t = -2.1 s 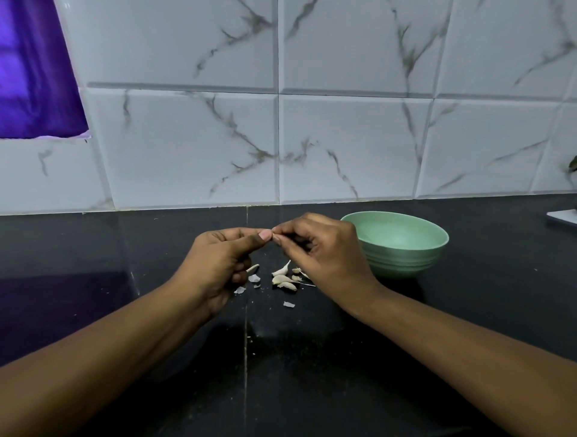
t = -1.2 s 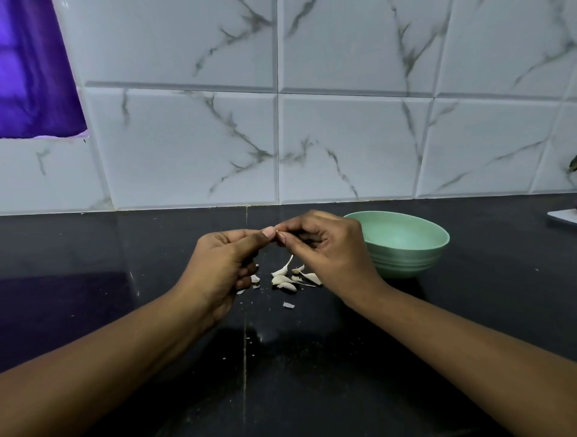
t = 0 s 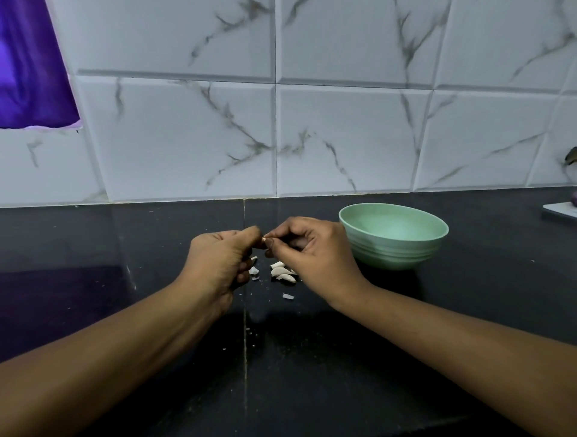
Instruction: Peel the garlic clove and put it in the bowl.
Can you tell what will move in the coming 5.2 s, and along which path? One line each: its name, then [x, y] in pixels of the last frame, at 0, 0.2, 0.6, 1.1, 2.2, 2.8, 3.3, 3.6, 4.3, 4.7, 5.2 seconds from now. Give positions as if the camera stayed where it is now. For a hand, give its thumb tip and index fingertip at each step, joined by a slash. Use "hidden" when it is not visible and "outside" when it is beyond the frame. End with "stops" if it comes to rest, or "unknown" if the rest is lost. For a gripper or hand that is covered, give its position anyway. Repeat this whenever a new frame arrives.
garlic clove: [264, 240] [269, 236] [274, 229] [274, 234] [277, 245] [276, 241] [274, 243] [272, 242] [275, 244] [275, 244] [272, 250]
left hand: [257, 238]/[263, 246] [264, 239]/[265, 242] [276, 232]/[274, 233] [278, 235]/[274, 239] [277, 244]/[277, 249] [275, 244]/[274, 251] [275, 243]/[275, 254] [273, 242]/[273, 249] [271, 245]/[277, 250] [275, 244]/[279, 252] [271, 249]/[267, 260]
right hand: [267, 238]/[267, 241] [267, 234]/[268, 237] [275, 228]/[273, 227] [275, 231]/[275, 234] [275, 243]/[275, 242] [278, 242]/[279, 240] [275, 246]/[279, 242] [275, 251]/[275, 244] [274, 240]/[275, 243] [275, 242]/[275, 244] [267, 264]/[269, 253]

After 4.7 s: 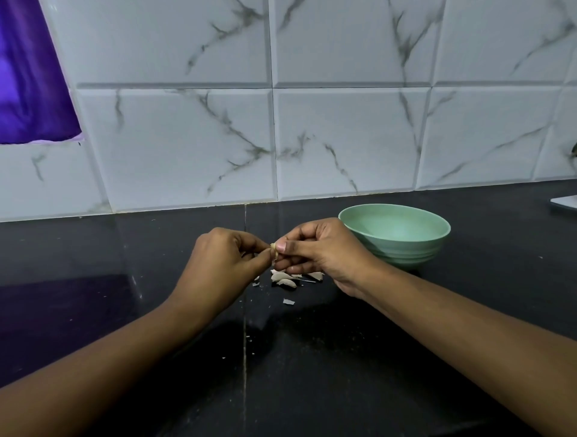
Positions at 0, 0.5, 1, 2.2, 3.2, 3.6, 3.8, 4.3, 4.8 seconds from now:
garlic clove: [273, 250] [271, 255] [277, 249] [285, 257] [262, 258] [273, 248] [274, 243] [277, 247] [283, 239]
left hand: [274, 250]/[277, 257] [270, 255]/[266, 265] [274, 256]/[278, 261] [282, 260]/[276, 268] [263, 253]/[281, 233] [268, 244]/[279, 236] [264, 245]/[276, 237] [243, 252]/[239, 231] [245, 249]/[238, 250]
right hand: [274, 247]/[274, 250] [266, 269]/[268, 259] [275, 256]/[276, 252] [282, 243]/[279, 261] [262, 266]/[272, 251] [268, 256]/[271, 250] [274, 244]/[273, 249] [277, 243]/[266, 253] [284, 235]/[272, 239]

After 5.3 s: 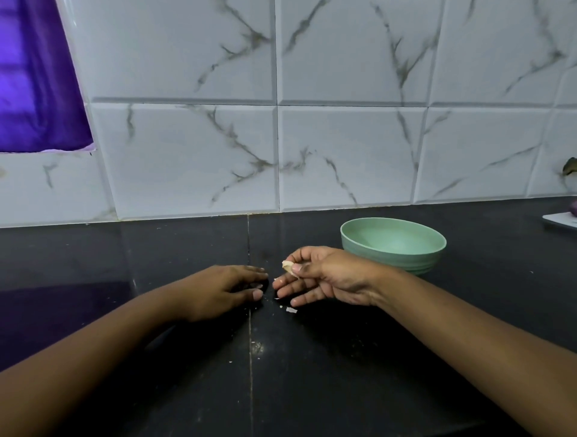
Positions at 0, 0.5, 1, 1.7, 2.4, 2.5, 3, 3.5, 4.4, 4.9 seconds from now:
garlic clove: [289, 268] [307, 241] [291, 258] [272, 245] [282, 259] [283, 259] [282, 254] [261, 240] [276, 249] [282, 260]
garlic stalk with papery husk: [250, 292] [261, 304] [270, 324] stops
left hand: [267, 296]/[271, 276] [278, 295]/[295, 285] [265, 276]/[273, 267] [279, 253]/[277, 248] [287, 264]/[290, 255] [287, 265]/[290, 255] [278, 259]/[286, 250] [261, 241]/[269, 240] [279, 259]/[276, 256] [286, 272]/[284, 266]
right hand: [286, 267]/[283, 268] [303, 236]/[305, 240] [288, 257]/[285, 257] [278, 243]/[275, 246] [287, 257]/[282, 261] [287, 258]/[284, 263] [282, 252]/[285, 258] [282, 277]/[282, 284] [279, 252]/[284, 244] [282, 260]/[289, 254]

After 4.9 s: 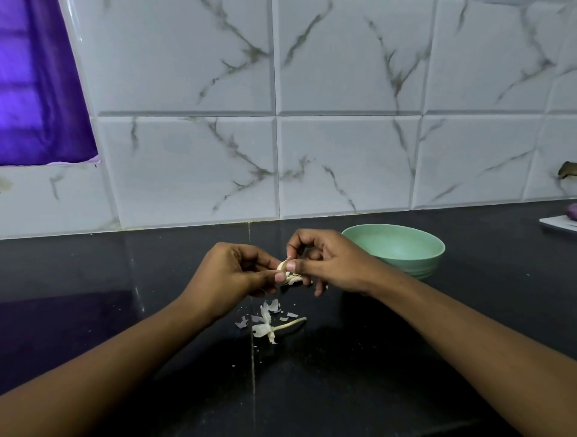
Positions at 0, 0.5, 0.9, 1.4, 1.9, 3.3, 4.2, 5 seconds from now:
garlic clove: [282, 266] [278, 251] [254, 238] [269, 255] [278, 252] [266, 247] [279, 258] [280, 259]
left hand: [286, 277]/[284, 271] [280, 264]/[280, 261] [254, 245]/[263, 244] [269, 266]/[271, 257] [279, 263]/[278, 257] [264, 251]/[279, 247] [273, 261]/[281, 262] [278, 262]/[281, 267]
right hand: [283, 265]/[289, 260] [281, 253]/[285, 252] [284, 271]/[293, 262] [285, 283]/[285, 284] [278, 254]/[280, 258] [283, 253]/[285, 259] [282, 259]/[281, 249] [286, 257]/[289, 253]

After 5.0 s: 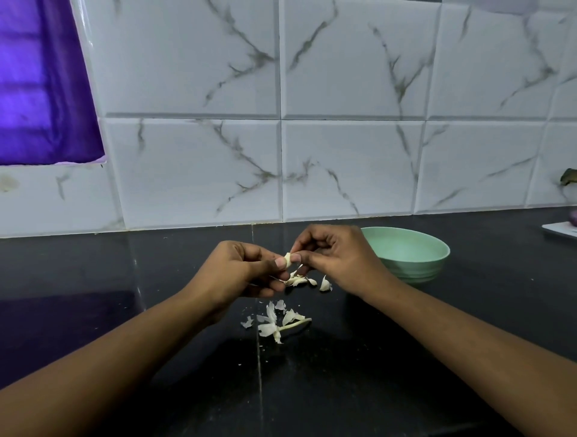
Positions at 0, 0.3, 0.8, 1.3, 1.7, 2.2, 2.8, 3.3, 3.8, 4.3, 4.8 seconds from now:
garlic clove: [287, 259] [285, 263] [271, 251] [278, 255] [284, 255] [282, 257] [275, 256] [280, 257] [284, 259] [282, 267] [286, 262]
left hand: [284, 263]/[287, 268] [284, 263]/[287, 268] [269, 252]/[275, 252] [276, 256]/[282, 259] [283, 259]/[288, 262] [284, 257]/[287, 246] [273, 257]/[278, 251] [280, 260]/[283, 255] [278, 267]/[283, 258] [278, 275]/[283, 264] [281, 261]/[284, 258]
right hand: [292, 258]/[295, 253] [287, 259]/[289, 258] [287, 278]/[290, 274] [291, 267]/[286, 263] [285, 262]/[278, 243] [286, 257]/[288, 255] [284, 268]/[289, 264] [285, 260]/[286, 268] [292, 252]/[299, 263] [284, 271]/[282, 269] [292, 258]/[284, 262]

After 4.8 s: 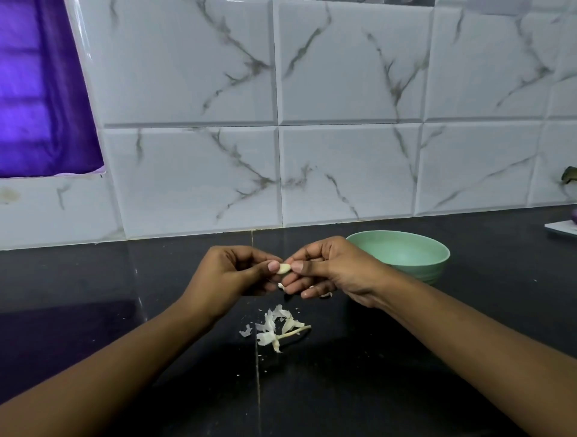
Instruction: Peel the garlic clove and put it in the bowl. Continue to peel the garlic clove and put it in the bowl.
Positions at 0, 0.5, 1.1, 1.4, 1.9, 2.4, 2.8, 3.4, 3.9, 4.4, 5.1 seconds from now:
garlic clove: [283, 268] [281, 271] [286, 266] [282, 261] [281, 271] [281, 267] [282, 269] [400, 203] [399, 247] hidden hidden
mint green bowl: [398, 257] [398, 257] [398, 257] [398, 257] [398, 257] [398, 257] [398, 257] [402, 258] [411, 264] [403, 263] [405, 256]
left hand: [278, 268]/[281, 264] [274, 271]/[276, 269] [286, 270]/[289, 255] [278, 271]/[278, 259] [285, 274]/[281, 274] [268, 244]/[267, 291] [278, 257]/[277, 286] [362, 236]/[341, 244] [356, 257]/[361, 237] [370, 249]/[370, 255] [252, 271]/[252, 273]
right hand: [289, 265]/[282, 269] [285, 286]/[281, 259] [290, 265]/[292, 265] [302, 233]/[308, 267] [279, 269]/[287, 273] [285, 269]/[285, 265] [283, 273]/[283, 261] [402, 212]/[403, 200] [402, 248]/[398, 240] [389, 226]/[383, 225] [338, 278]/[315, 275]

